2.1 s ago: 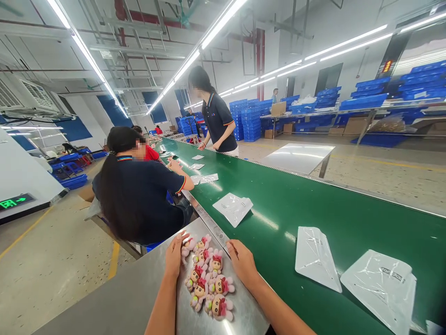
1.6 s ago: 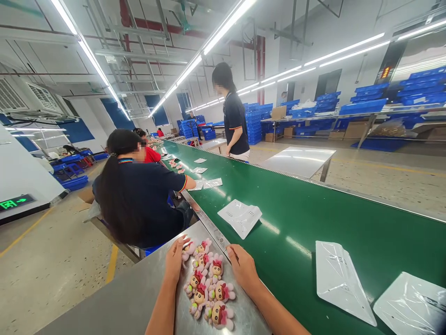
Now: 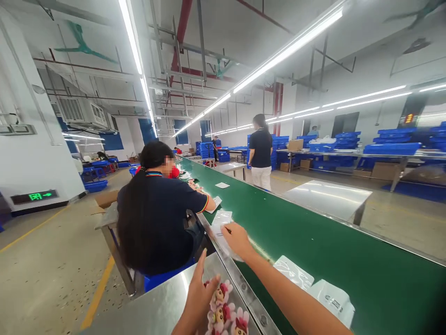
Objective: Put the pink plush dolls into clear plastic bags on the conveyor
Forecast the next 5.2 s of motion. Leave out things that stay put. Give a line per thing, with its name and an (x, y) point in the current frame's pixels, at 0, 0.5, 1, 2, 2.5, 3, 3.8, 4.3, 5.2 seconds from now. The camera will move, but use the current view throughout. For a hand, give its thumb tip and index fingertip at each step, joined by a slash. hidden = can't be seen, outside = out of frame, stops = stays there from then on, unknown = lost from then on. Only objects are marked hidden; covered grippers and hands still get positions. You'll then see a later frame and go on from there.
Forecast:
white plastic pouch: (227, 242) (227, 292) (206, 283) outside outside outside stops
white plastic pouch: (222, 220) (222, 220) (222, 220) (222, 220) (222, 220) (259, 257) (221, 290) (206, 290) (243, 316)
pink plush doll: (241, 333) (241, 333) (241, 333) (241, 333) (241, 333) (241, 333) (241, 333) (248, 322) hidden
left hand: (216, 271)/(205, 251) (226, 268)/(226, 262) (207, 263)/(205, 262) (255, 299)/(252, 283) (251, 251)/(250, 243) (258, 270)/(258, 267) (218, 278)/(222, 266) (214, 302)/(209, 296) (241, 324)/(244, 317)
right hand: (224, 227)/(225, 235) (228, 253)/(227, 252) (225, 280)/(232, 293) (259, 272)/(258, 275) (297, 264)/(306, 280) (300, 266)/(296, 254) (234, 261)/(228, 263) (244, 292)/(250, 304) outside/(239, 321)

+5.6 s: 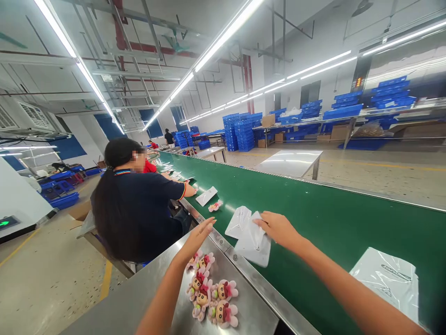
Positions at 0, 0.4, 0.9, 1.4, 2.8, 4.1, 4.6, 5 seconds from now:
white plastic pouch: (254, 244) (297, 247) (297, 247) (297, 247) (297, 247) hidden hidden hidden
pink plush doll: (215, 206) (220, 211) (211, 221) (205, 250) (203, 256) stops
pink plush doll: hidden hidden (211, 200) (211, 200) (211, 200) (218, 219) (210, 231) (214, 255)
left hand: (210, 228)/(214, 220) (220, 215)/(218, 208) (212, 226)/(212, 218) (200, 248)/(203, 244) stops
right hand: (256, 221)/(263, 232) (288, 217)/(291, 218) (236, 246)/(232, 247) (212, 255)/(210, 247) (213, 254)/(211, 248) (219, 220)/(219, 213) (215, 230)/(220, 231) (214, 248)/(216, 248)

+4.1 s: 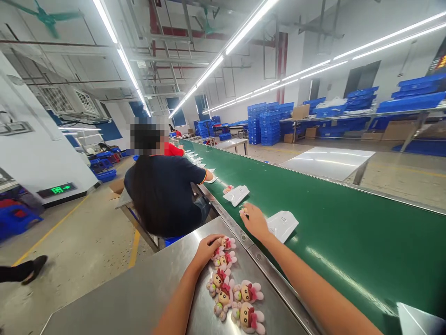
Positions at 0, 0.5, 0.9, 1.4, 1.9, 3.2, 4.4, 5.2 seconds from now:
white plastic pouch: hidden (213, 184) (213, 184) (213, 184) (213, 184) (224, 195) (231, 229) (263, 249)
pink plush doll: (244, 213) (233, 224) (237, 249) (238, 258) (239, 260) (239, 260) (239, 260) hidden
pink plush doll: (228, 190) (228, 190) (228, 190) (228, 190) (228, 190) (228, 190) hidden (280, 226)
left hand: (221, 240)/(225, 239) (219, 239)/(223, 236) (219, 238)/(224, 236) (220, 240)/(226, 238) (220, 240)/(225, 239) (219, 238)/(224, 235) (231, 227)/(232, 226) (273, 259)/(265, 253)
right hand: (242, 213)/(242, 206) (236, 222)/(241, 224) (236, 241)/(237, 241) (236, 240)/(240, 252) (241, 240)/(241, 252) (227, 201)/(230, 196) (240, 216)/(236, 204) (286, 216)/(286, 222)

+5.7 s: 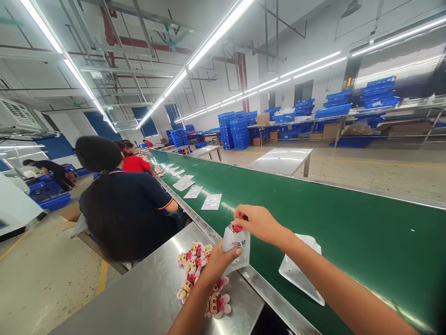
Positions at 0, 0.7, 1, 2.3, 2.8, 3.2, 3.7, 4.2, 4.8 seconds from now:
white plastic pouch: (236, 248) (266, 232) (280, 225) hidden hidden hidden hidden hidden hidden
white plastic pouch: (212, 202) (217, 205) (221, 207) (168, 245) (178, 249) (191, 246) (198, 251) (213, 246) (234, 241)
pink plush doll: hidden hidden hidden (207, 257) (214, 234) (211, 222) (210, 229) (229, 227) hidden
left hand: (241, 247)/(238, 245) (226, 214)/(220, 202) (226, 215)/(225, 215) (176, 244)/(174, 247) (188, 255)/(188, 251) (193, 248)/(193, 260) (204, 255)/(205, 246) (216, 252)/(215, 245) (244, 247)/(242, 240)
right hand: (237, 219)/(237, 222) (263, 211)/(269, 217) (259, 207)/(257, 203) (204, 254)/(211, 248) (214, 242)/(210, 229) (211, 232)/(214, 229) (209, 235)/(212, 229) (229, 235)/(229, 224) (234, 241)/(235, 242)

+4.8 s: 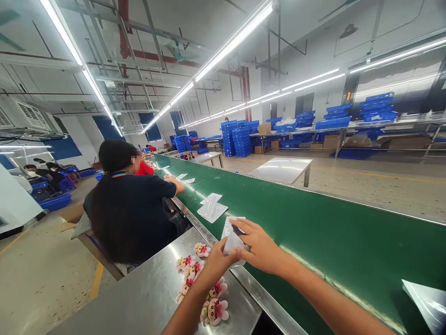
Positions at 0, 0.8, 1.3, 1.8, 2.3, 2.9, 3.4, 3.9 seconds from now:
white plastic pouch: (234, 245) (296, 251) (296, 251) (296, 251) hidden hidden hidden hidden
white plastic pouch: (231, 224) (248, 238) (199, 247) (190, 259) (235, 252) (305, 258) (334, 275) (334, 275)
white plastic pouch: (212, 211) (212, 211) (212, 211) (212, 211) (212, 211) (251, 235) (260, 249) (229, 257)
pink plush doll: (202, 249) (202, 249) (205, 241) (208, 233) hidden hidden hidden hidden
left hand: (243, 254)/(241, 247) (250, 245)/(250, 244) (195, 240)/(200, 239) (199, 263)/(197, 261) (241, 260)/(240, 251) (266, 257)/(260, 240) (244, 240)/(249, 240) (228, 251)/(231, 251)
right hand: (234, 247)/(235, 249) (266, 244)/(258, 227) (206, 232)/(208, 236) (214, 229)/(213, 230) (238, 235)/(234, 236) (297, 239)/(306, 243) (252, 274)/(251, 251) (232, 247)/(233, 243)

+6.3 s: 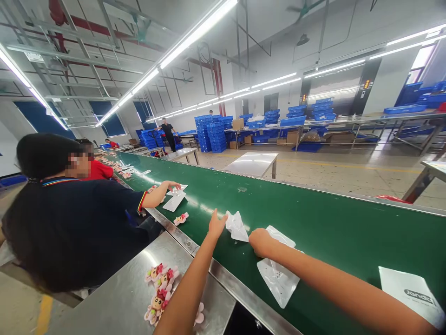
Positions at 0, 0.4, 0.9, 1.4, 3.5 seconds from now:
white plastic pouch: (236, 224) (229, 228) (188, 254) (174, 251) (204, 223)
left hand: (229, 216)/(222, 209) (231, 242)/(227, 216) (183, 245)/(189, 242) (178, 253)/(179, 253) (170, 227)/(169, 219)
right hand: (250, 246)/(252, 247) (231, 212)/(232, 218) (188, 234)/(194, 235) (191, 216)/(193, 221) unknown

